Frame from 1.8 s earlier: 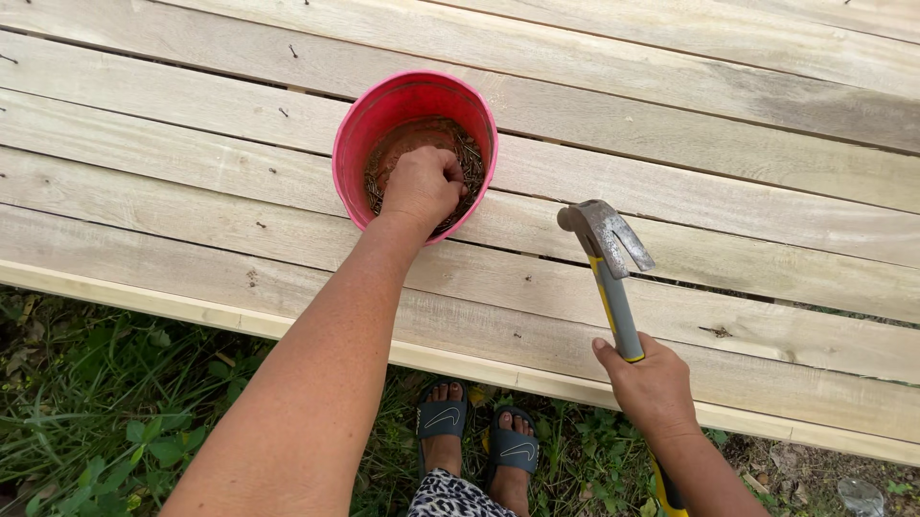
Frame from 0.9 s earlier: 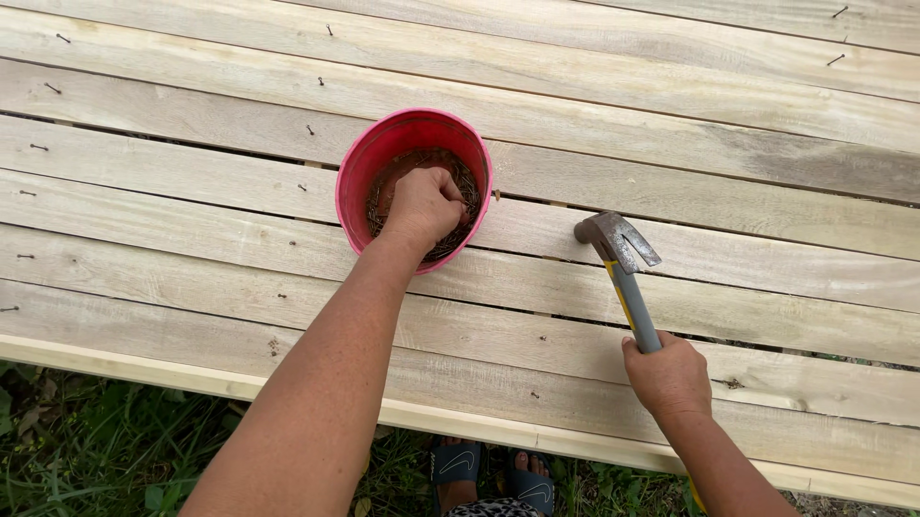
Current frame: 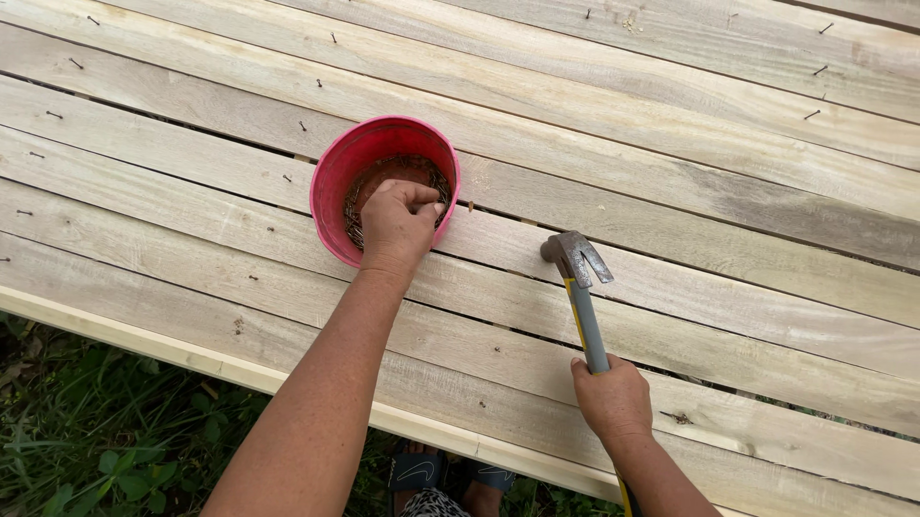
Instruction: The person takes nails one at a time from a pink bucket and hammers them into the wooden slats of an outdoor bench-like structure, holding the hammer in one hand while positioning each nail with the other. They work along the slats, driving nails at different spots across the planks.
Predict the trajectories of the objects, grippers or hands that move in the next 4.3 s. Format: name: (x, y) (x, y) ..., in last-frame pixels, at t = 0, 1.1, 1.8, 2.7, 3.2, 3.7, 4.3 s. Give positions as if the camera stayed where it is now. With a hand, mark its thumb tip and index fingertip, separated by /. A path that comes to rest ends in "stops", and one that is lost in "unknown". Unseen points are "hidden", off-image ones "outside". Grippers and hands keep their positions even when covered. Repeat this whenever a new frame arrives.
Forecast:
claw hammer with grey and yellow handle: (588, 325) (582, 355) (595, 369) (574, 369) (589, 317) (596, 299) (594, 301)
small metal nail: (437, 207) (516, 292) stops
left hand: (441, 202)/(438, 195) (515, 297)/(515, 294) (488, 272)/(499, 268) (435, 203)/(441, 167) (445, 192)/(439, 188) (426, 186)/(432, 183) (426, 183)/(431, 175)
right hand: (575, 363)/(585, 375) (567, 400)/(580, 420) (571, 399)/(581, 424) (570, 407)/(582, 421) (577, 354)/(591, 366) (578, 333)/(591, 347) (577, 336)/(591, 353)

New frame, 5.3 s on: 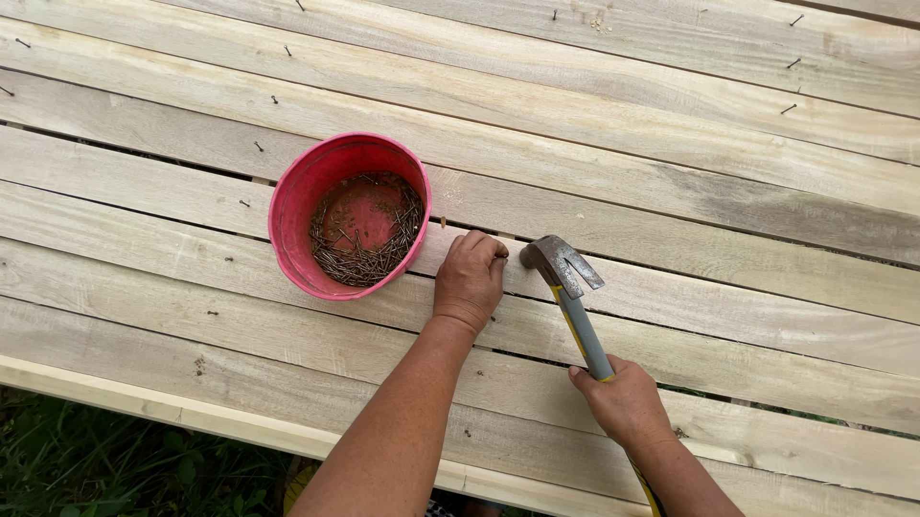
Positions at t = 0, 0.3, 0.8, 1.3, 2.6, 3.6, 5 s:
claw hammer with grey and yellow handle: (584, 332) (586, 332) (591, 328) (589, 340) (574, 261) (570, 258) (564, 250)
pink bucket of nails: (349, 215) (349, 215) (349, 215) (349, 215) (376, 147) (365, 127) (365, 127)
left hand: (504, 259)/(502, 257) (506, 262)/(506, 261) (486, 255)/(491, 248) (410, 220)/(409, 197) (437, 151)/(430, 142) (429, 188)/(442, 157) (406, 166)/(417, 156)
right hand: (570, 371)/(584, 386) (567, 370)/(580, 384) (568, 365)/(582, 381) (568, 373)/(580, 388) (552, 293)/(567, 305) (552, 291)/(561, 306) (547, 287)/(556, 302)

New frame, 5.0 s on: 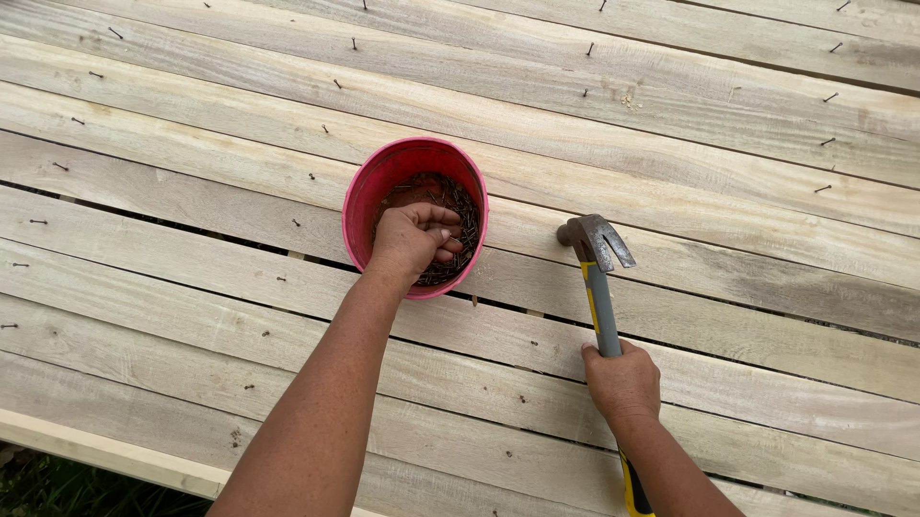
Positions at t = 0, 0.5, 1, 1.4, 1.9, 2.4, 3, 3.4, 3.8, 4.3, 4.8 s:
claw hammer with grey and yellow handle: (602, 310) (600, 310) (602, 310) (604, 322) (604, 341) (603, 341) (609, 362) (608, 354) (604, 361) (607, 353) (629, 353)
small metal nail: (448, 233) (452, 240) (485, 220) (544, 278) (545, 279) (550, 282) (548, 287) stops
left hand: (446, 231)/(456, 219) (448, 239)/(443, 225) (475, 215)/(485, 210) (543, 270)/(542, 271) (542, 273)/(538, 270) (544, 283)/(544, 274) (541, 288)/(538, 286) (514, 281)/(516, 276) (511, 282)/(515, 277) stops
right hand: (584, 348)/(593, 362) (583, 347)/(592, 363) (583, 349)/(592, 370) (585, 360)/(595, 381) (587, 378)/(598, 394) (585, 377)/(594, 394) (590, 396)/(603, 410) (596, 389)/(609, 404) (597, 395)/(612, 413) (601, 388)/(613, 404) (612, 384)/(625, 396)

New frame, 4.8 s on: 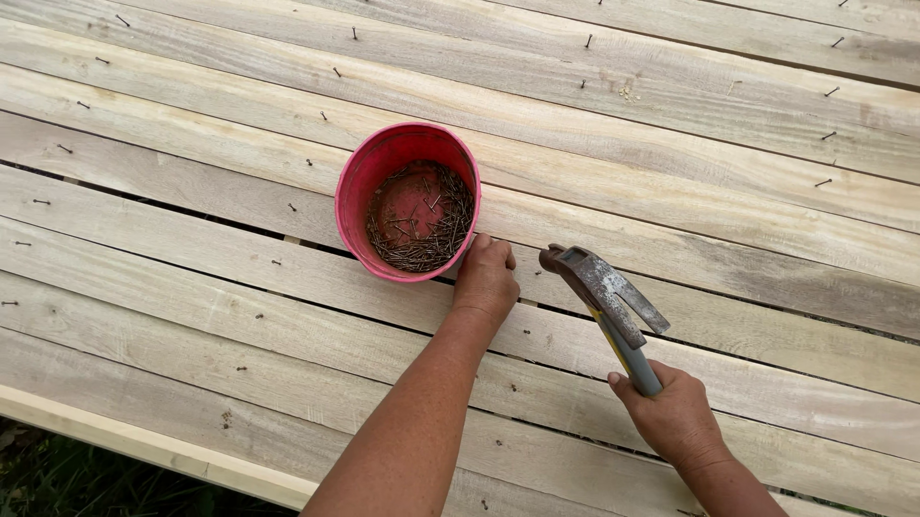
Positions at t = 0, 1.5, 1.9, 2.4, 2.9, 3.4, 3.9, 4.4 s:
claw hammer with grey and yellow handle: (625, 346) (617, 288) (614, 290) (610, 291) (607, 300) (607, 303) (607, 308) (607, 313)
small metal nail: hidden (440, 202) (440, 192) (562, 173) (544, 219) stops
left hand: (502, 277)/(508, 269) (434, 207)/(443, 202) (432, 199)/(431, 187) (548, 188)/(552, 182) (539, 231)/(540, 226) (541, 233)/(542, 232) (541, 235)/(539, 234) (530, 236)/(533, 230)
right hand: (606, 376)/(620, 389) (599, 327)/(610, 345) (598, 326)/(608, 347) (595, 329)/(604, 350) (593, 333)/(602, 351) (591, 338)/(597, 357) (586, 340)/(596, 358) (592, 344)/(605, 363)

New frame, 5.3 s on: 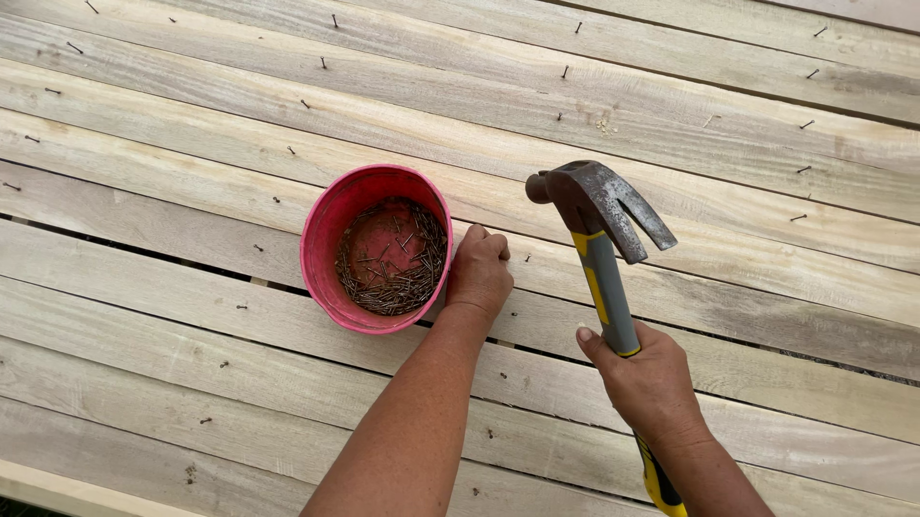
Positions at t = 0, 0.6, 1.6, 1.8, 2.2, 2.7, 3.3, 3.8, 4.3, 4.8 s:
claw hammer with grey and yellow handle: (608, 294) (603, 321) (605, 275) (608, 275) (608, 278) (608, 280) (609, 284) (603, 284) (596, 291) (594, 303)
pink bucket of nails: (377, 248) (377, 248) (401, 182) (402, 169) stops
small metal nail: hidden hidden hidden hidden hidden hidden (452, 183) (559, 181) (534, 217) (534, 217)
left hand: (499, 265)/(504, 261) (481, 217)/(477, 204) (452, 211)/(460, 191) (459, 212)/(465, 200) (440, 201)/(455, 186) (441, 213)/(443, 188) (457, 188)/(456, 179) (554, 186)/(557, 179) (531, 220)/(532, 218) (530, 226)/(528, 223)
right hand: (578, 337)/(597, 364) (579, 369)/(600, 392) (578, 311)/(589, 335) (582, 310)/(592, 335) (583, 313)/(590, 339) (584, 314)/(593, 338) (586, 318)/(595, 337) (579, 316)/(587, 339) (575, 322)/(582, 343) (577, 335)/(588, 357)

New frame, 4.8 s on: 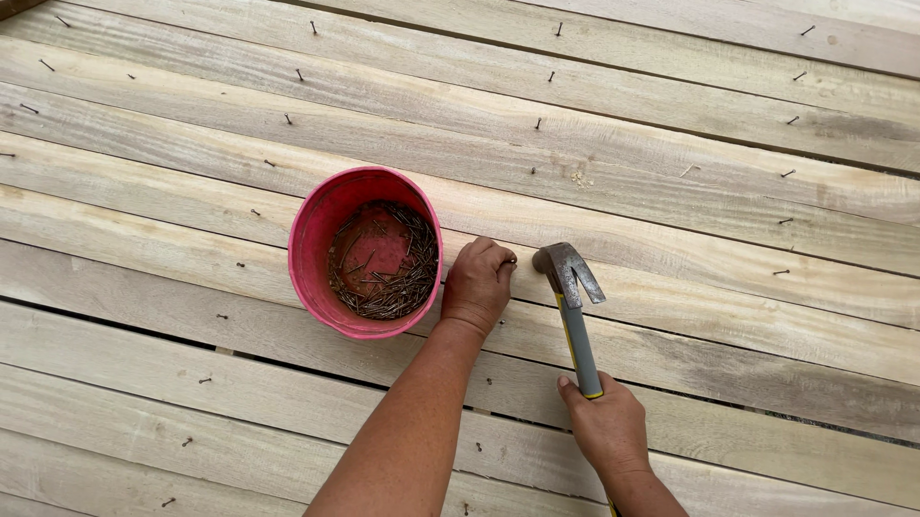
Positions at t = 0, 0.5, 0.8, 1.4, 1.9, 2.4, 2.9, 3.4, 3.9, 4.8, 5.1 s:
claw hammer with grey and yellow handle: (578, 345) (571, 343) (583, 318) (586, 325) (576, 331) (573, 323) (582, 289) (581, 290) (581, 291) (578, 296) (576, 298)
small metal nail: hidden hidden hidden hidden hidden hidden hidden (412, 212) (410, 221) (520, 221) (517, 221)
left hand: (511, 265)/(510, 263) (511, 266)/(509, 266) (491, 266)/(493, 252) (485, 284)/(495, 253) (442, 211)/(447, 197) (434, 250)/(416, 195) (429, 230)/(436, 220) (409, 213)/(415, 201) (406, 217)/(401, 192) (522, 216)/(525, 213) (518, 216)/(518, 214)
right hand: (561, 379)/(573, 400) (557, 379)/(572, 399) (563, 359)/(578, 383) (566, 365)/(580, 388) (562, 375)/(577, 396) (556, 359)/(570, 376) (564, 327)/(578, 338) (565, 327)/(578, 346) (564, 328)/(578, 345) (561, 329)/(571, 354) (560, 331)/(570, 359)

